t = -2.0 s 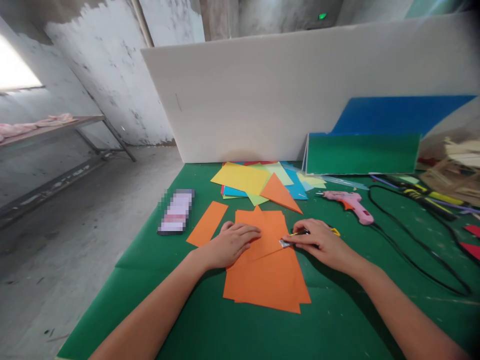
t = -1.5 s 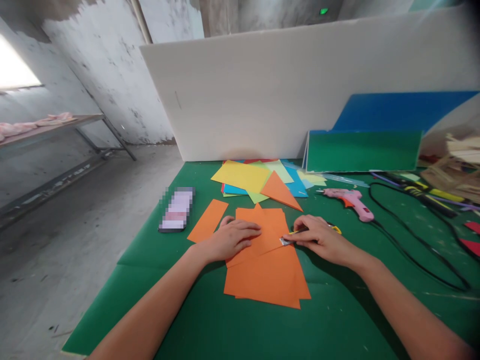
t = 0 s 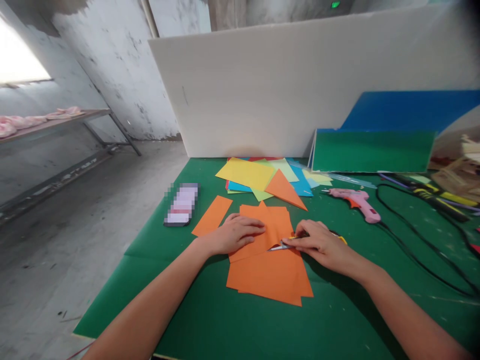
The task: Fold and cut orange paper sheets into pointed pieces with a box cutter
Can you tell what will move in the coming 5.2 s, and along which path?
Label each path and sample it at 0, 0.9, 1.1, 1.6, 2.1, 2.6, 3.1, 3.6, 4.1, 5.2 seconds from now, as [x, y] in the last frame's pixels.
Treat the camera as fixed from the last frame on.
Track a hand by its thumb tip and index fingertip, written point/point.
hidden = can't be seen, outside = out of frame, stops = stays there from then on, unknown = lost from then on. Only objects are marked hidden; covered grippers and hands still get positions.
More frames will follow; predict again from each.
yellow and black box cutter: [307, 241] [296, 248] [290, 250] [300, 244] [303, 240] [308, 231] [309, 225] [311, 235] [294, 248] [274, 256]
left hand: [256, 236]/[268, 235] [256, 238]/[269, 234] [256, 238]/[267, 233] [255, 237]/[267, 234] [258, 251]/[264, 229] [256, 249]/[265, 226] [258, 252]/[265, 226] [255, 234]/[263, 235] stops
right hand: [296, 243]/[281, 242] [289, 249]/[273, 250] [283, 252]/[268, 252] [300, 247]/[284, 243] [305, 243]/[290, 238] [310, 232]/[296, 226] [307, 225]/[295, 218] [304, 240]/[289, 232] [289, 259]/[279, 250] [272, 262]/[265, 258]

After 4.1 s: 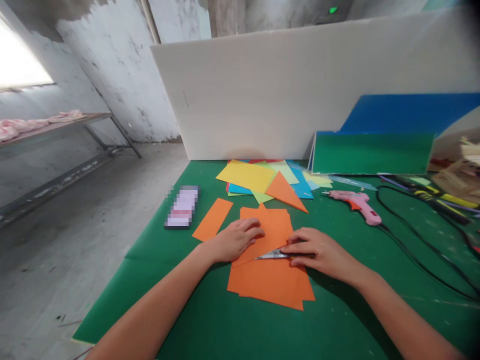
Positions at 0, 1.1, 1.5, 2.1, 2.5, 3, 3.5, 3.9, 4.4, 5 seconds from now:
yellow and black box cutter: [296, 252] [276, 260] [274, 261] [310, 228] [321, 227] [328, 228] [328, 228] [328, 228] [321, 225] [324, 218]
folded orange paper triangle: [267, 236] [266, 237] [266, 236] [265, 237] [267, 237] [266, 233] [263, 235] [274, 218] [290, 189] [290, 189]
orange paper strip: hidden hidden hidden hidden hidden [256, 241] [218, 217] [211, 218] stops
left hand: [256, 239]/[265, 238] [256, 240]/[263, 238] [257, 239]/[264, 238] [255, 235]/[266, 236] [269, 264]/[268, 228] [254, 246]/[266, 224] [212, 214]/[220, 200] [234, 216]/[240, 207] [253, 239]/[250, 213] [256, 244]/[252, 214]
right hand: [291, 262]/[281, 253] [274, 266]/[267, 261] [272, 268]/[264, 263] [310, 232]/[301, 224] [302, 230]/[294, 220] [278, 255]/[272, 222] [285, 248]/[275, 247] [302, 233]/[292, 225] [307, 220]/[304, 208] [315, 218]/[310, 213]

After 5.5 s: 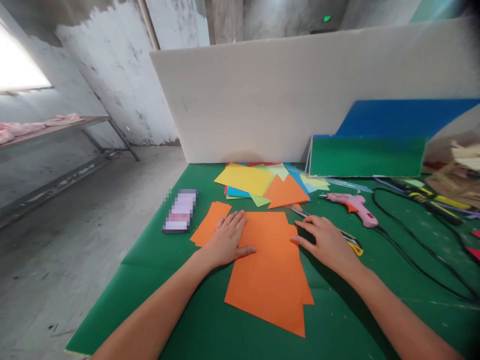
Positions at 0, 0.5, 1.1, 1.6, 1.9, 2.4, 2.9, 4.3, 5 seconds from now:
orange paper sheet: [267, 270] [270, 269] [371, 291] [282, 252] [282, 257] [282, 260] [281, 262] [282, 265] [279, 266]
orange paper sheet: hidden hidden [372, 291] [282, 256] [281, 261] [283, 264] [282, 267] [283, 299] [283, 299]
left hand: [257, 249]/[249, 219] [260, 250]/[250, 216] [252, 226]/[255, 228] [259, 245]/[258, 232] [267, 266]/[267, 239] [273, 269]/[267, 239] [275, 275]/[270, 241] [277, 284]/[262, 237] [274, 284]/[261, 234]
right hand: [294, 235]/[296, 225] [289, 236]/[292, 232] [343, 241]/[339, 243] [299, 224]/[297, 217] [300, 223]/[302, 231] [297, 223]/[294, 226] [298, 222]/[298, 206] [272, 259]/[263, 255] [273, 268]/[258, 260]

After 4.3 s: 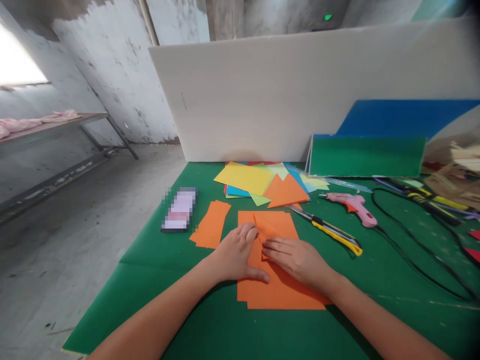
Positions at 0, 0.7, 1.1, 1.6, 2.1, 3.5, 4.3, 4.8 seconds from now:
left hand: [277, 283]/[262, 237] [274, 283]/[261, 233] [274, 285]/[260, 234] [272, 284]/[259, 227] [272, 283]/[259, 227] [266, 274]/[258, 224] [265, 270]/[258, 222] [257, 242]/[258, 222]
right hand: [272, 258]/[263, 254] [272, 268]/[258, 260] [273, 268]/[257, 261] stops

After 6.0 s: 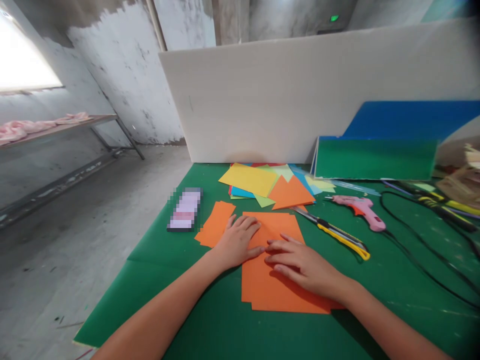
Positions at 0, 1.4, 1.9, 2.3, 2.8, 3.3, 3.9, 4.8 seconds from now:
orange paper sheet: [287, 267] [288, 265] [288, 265] [288, 271] [279, 285] [285, 293] [291, 299] [288, 298]
left hand: [264, 248]/[263, 227] [266, 252]/[265, 227] [264, 252]/[263, 225] [264, 251]/[268, 216] [267, 252]/[290, 228] [274, 249]/[264, 252] [281, 257]/[265, 262] [290, 261]/[276, 261]
right hand: [277, 266]/[266, 266] [309, 248]/[329, 265] [284, 245]/[281, 231] [282, 245]/[278, 224] [283, 238]/[284, 238] [284, 238]/[287, 239] [287, 234]/[290, 239] [306, 220]/[306, 233]

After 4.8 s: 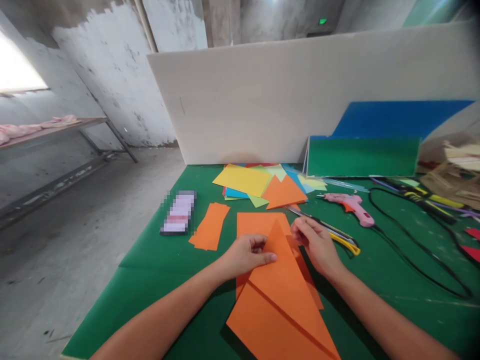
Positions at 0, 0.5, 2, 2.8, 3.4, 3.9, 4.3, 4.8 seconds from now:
orange paper sheet: [281, 298] [288, 290] [284, 272] [279, 274] [268, 235] [275, 250] [269, 257] [265, 255]
orange paper sheet: [311, 283] [311, 283] [311, 283] [311, 283] [311, 283] [311, 283] [295, 291] [293, 291]
left hand: [282, 261]/[268, 262] [275, 246]/[267, 244] [255, 224]/[249, 227] [256, 237]/[259, 244] [235, 218]/[237, 220] [245, 224]/[251, 225] [250, 229]/[258, 223] [244, 231]/[251, 224]
right hand: [296, 220]/[297, 233] [294, 220]/[284, 228] [275, 246]/[287, 261] [276, 247]/[291, 263] [303, 218]/[292, 218] [292, 245]/[279, 234] [298, 255]/[270, 257] [294, 257]/[278, 260]

